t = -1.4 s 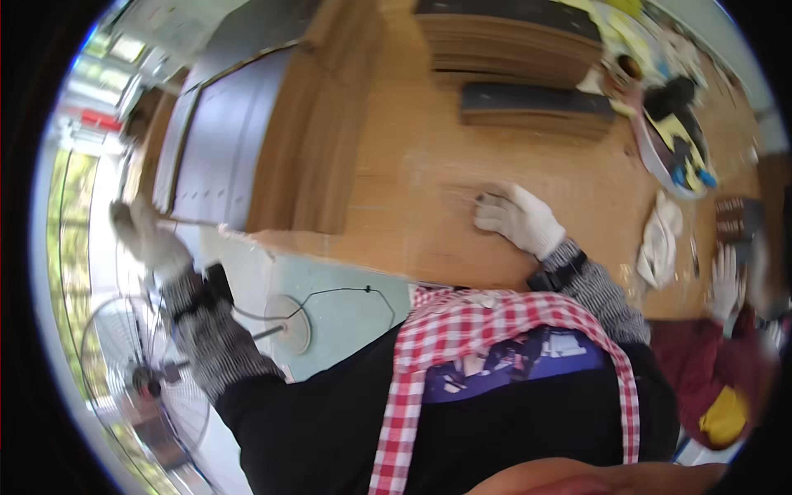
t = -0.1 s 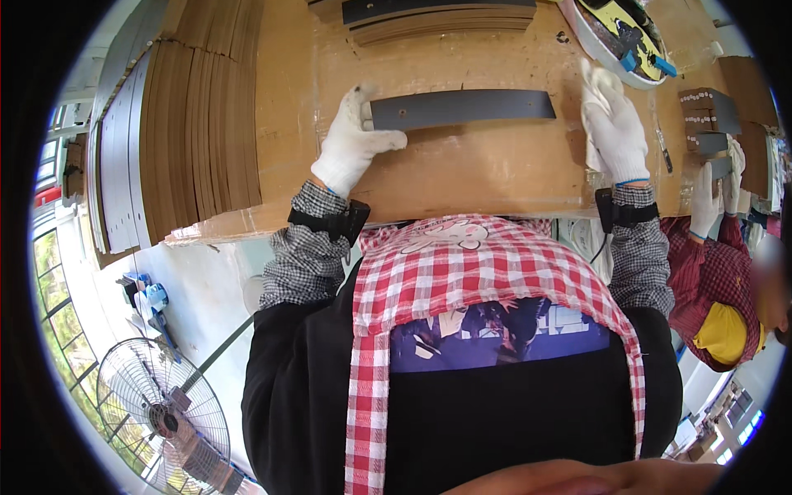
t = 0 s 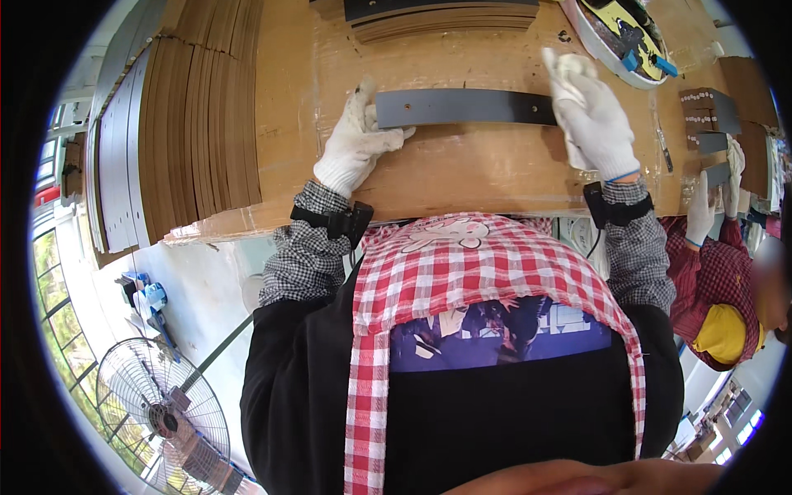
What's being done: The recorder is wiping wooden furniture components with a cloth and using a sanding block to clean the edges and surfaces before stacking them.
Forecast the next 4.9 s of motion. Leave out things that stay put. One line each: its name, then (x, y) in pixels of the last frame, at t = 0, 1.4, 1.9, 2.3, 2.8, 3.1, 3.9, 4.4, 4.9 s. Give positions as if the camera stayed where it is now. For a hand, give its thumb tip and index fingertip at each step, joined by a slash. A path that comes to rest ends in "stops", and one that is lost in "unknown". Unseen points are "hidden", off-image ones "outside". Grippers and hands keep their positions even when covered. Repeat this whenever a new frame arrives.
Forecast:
white wiping cloth: (569, 89) (601, 113) (603, 110) (604, 107) (369, 115) (596, 112) (628, 143) stops
dark wooden slat with two holes: (467, 106) (470, 110) (477, 119) (480, 115) (480, 118) (476, 118) (467, 115) (494, 86) (513, 79)
left hand: (405, 136)/(386, 88) (409, 136)/(405, 99) (392, 114)/(384, 82) (397, 134)/(398, 95) (392, 148)/(396, 122) (410, 145)/(408, 98) (396, 139)/(404, 95) (384, 129)/(397, 94) (375, 118)/(398, 88)
right hand: (567, 102)/(570, 77) (586, 118)/(596, 109) unknown

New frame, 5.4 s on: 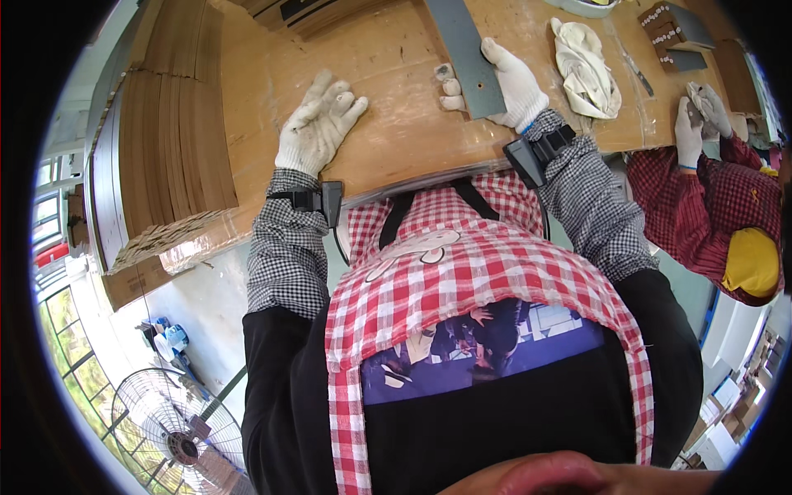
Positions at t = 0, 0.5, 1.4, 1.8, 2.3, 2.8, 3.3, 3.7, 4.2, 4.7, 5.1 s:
dark wooden slat with two holes: (460, 37) (461, 27) (453, 33) (452, 35) (312, 58) (310, 50) (312, 46) (318, 32) (318, 27) (335, 39) (340, 46)
left hand: (313, 102)/(332, 75) (320, 98)/(325, 75) (321, 98)/(326, 83) (323, 97)/(328, 90) (319, 99)/(334, 90) (311, 100)/(331, 82) (310, 107)/(333, 88) (306, 99)/(329, 89) (297, 118)/(317, 97) (293, 109)/(314, 93) (284, 115)/(313, 87)
right hand: (485, 41)/(448, 52) (487, 37)/(449, 47) (479, 49)/(448, 57) (478, 58)/(446, 66) (359, 76)/(331, 98) (352, 70)/(322, 86) (354, 70)/(324, 84) (364, 60)/(331, 79) (362, 49)/(328, 69) (367, 21)/(318, 52) (364, 25)/(322, 55)

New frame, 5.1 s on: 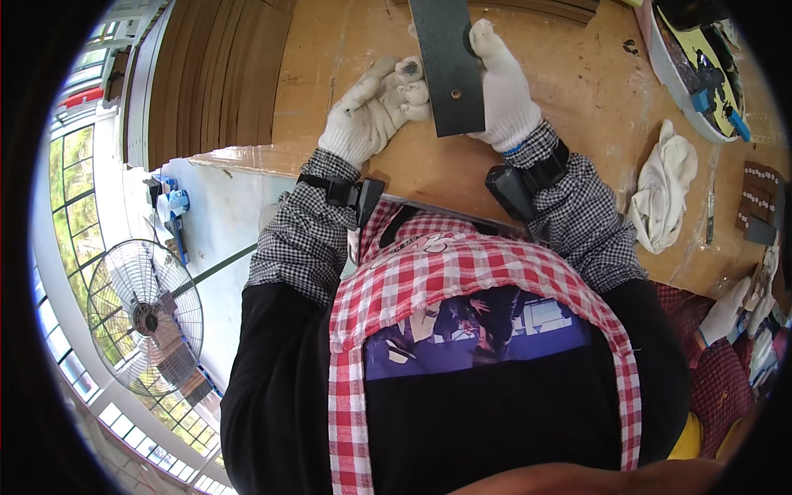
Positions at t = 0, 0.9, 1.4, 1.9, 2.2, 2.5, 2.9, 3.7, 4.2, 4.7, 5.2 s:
dark wooden slat with two holes: (444, 35) (341, 103) (372, 91) (406, 70) (410, 68) (407, 61) (400, 73) (388, 77) (218, 44) (137, 74) (149, 61)
blue sanding block: (700, 100) (700, 100) (700, 100) (672, 74) (466, 174) (445, 170) (703, 97) (702, 116) stops
left hand: (360, 77)/(400, 58) (358, 116)/(394, 85) (360, 72)/(394, 70) (379, 57)/(404, 60) (383, 57)/(405, 57) (385, 60)/(407, 59) (388, 59)/(412, 63) (409, 111)/(421, 92) (233, 130)/(143, 123) (133, 131)/(122, 118) (141, 108)/(132, 96)
right hand: (479, 24)/(422, 36) (392, 112)/(398, 120) (607, 73)/(630, 48) (666, 84)/(677, 65) (463, 203)/(460, 163) (446, 194)/(439, 169) (691, 100)/(708, 89) (442, 165)/(449, 124) (279, 190)/(279, 152) (365, 141)/(363, 124) (366, 140)/(366, 124)

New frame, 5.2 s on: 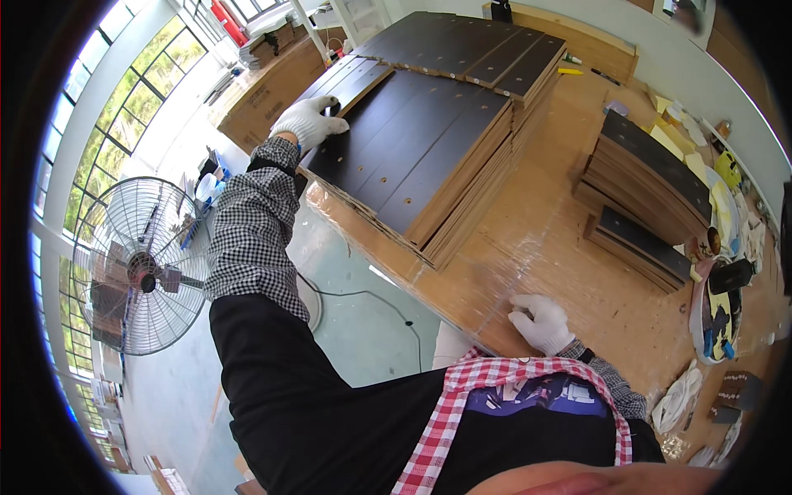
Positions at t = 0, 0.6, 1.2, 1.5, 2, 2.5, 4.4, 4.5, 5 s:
white wiping cloth: (676, 400) (676, 400) (676, 400) (676, 400) (676, 400) (688, 375) (592, 317) (611, 333) (627, 370)
dark wooden slat with two holes: (356, 85) (340, 98) (338, 101) (338, 101) (338, 101) hidden hidden hidden hidden
dark wooden slat with two holes: (647, 243) (647, 243) (647, 243) (647, 243) (647, 243) (650, 242) (620, 336) (635, 354) (642, 351)
left hand: (342, 127)/(333, 103) (309, 137)/(283, 113) (281, 159)/(279, 161) (314, 221)/(318, 214) (549, 271)/(537, 221) (595, 229)/(599, 184) (553, 298)/(566, 284) (556, 319)/(574, 296) (570, 328)/(590, 291)
right hand: (514, 316)/(515, 302) (516, 317)/(515, 305) (517, 318)/(517, 305) (515, 314)/(514, 300) (633, 327)/(646, 310) (667, 385)/(689, 376) (563, 317)/(567, 314) (584, 328)/(587, 327) (627, 345)/(628, 332)

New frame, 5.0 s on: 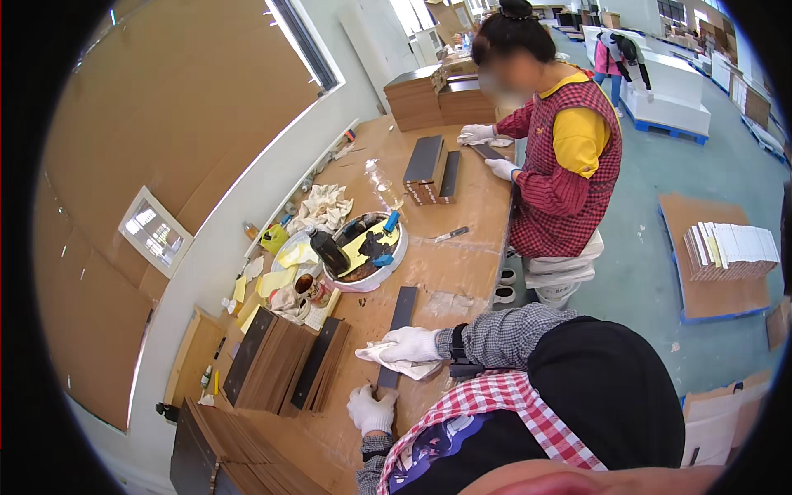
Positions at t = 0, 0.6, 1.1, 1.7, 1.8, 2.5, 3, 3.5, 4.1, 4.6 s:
white wiping cloth: (394, 359) (409, 335) (378, 328) (399, 295) (399, 296) (392, 295) (341, 413) (339, 409) (417, 280) (425, 276)
dark wooden slat with two holes: (398, 329) (391, 351) (384, 363) (383, 359) (384, 359) (382, 372) (393, 350) (393, 352) (382, 371) (384, 370)
left hand: (401, 398)/(368, 386) (398, 385)/(367, 377) (396, 399)/(371, 384) (380, 400)/(370, 392) (375, 405)/(371, 396) (374, 412)/(352, 406) (368, 415)/(357, 406) (381, 414)/(365, 405) (376, 416)/(351, 404) (368, 412)/(353, 403)
right hand: (385, 357)/(385, 350) (401, 329)/(401, 334) (380, 343)/(382, 338) (396, 296)/(396, 282) (398, 295)/(397, 280) (394, 301)/(391, 290) (359, 412)/(356, 410) (362, 411)/(362, 408) (417, 283)/(414, 265) (412, 321)/(388, 305)

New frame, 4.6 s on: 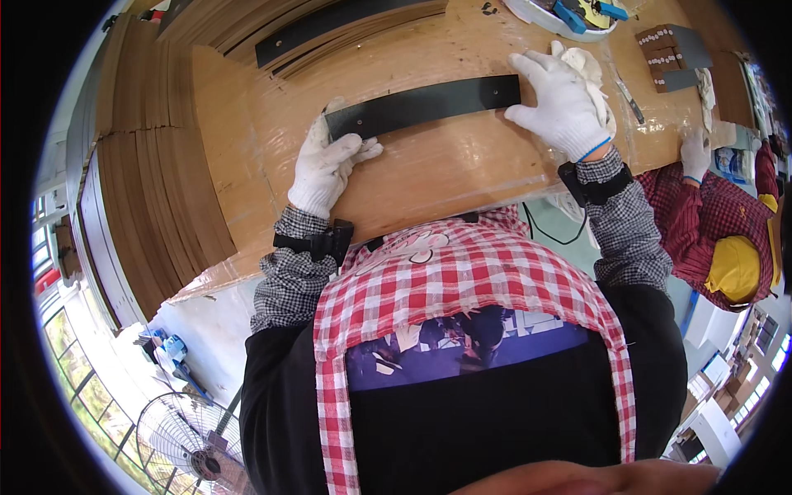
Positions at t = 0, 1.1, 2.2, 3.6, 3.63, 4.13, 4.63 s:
white wiping cloth: (587, 77) (587, 77) (587, 77) (587, 77) (587, 77) (569, 80) (567, 69)
dark wooden slat with two holes: (423, 103) (340, 71) (87, 240) (97, 257) stops
left hand: (353, 136)/(343, 100) (405, 153)/(308, 88) (108, 270)/(97, 273) (297, 113)/(253, 89) (298, 107)/(252, 84) (301, 62)/(256, 36) (299, 65)/(271, 35)
right hand: (518, 101)/(520, 55) (400, 155)/(398, 91) (372, 159)/(362, 134) (390, 146)/(380, 129) (398, 144)/(389, 126) (568, 84)/(583, 60) (557, 89)/(574, 62)

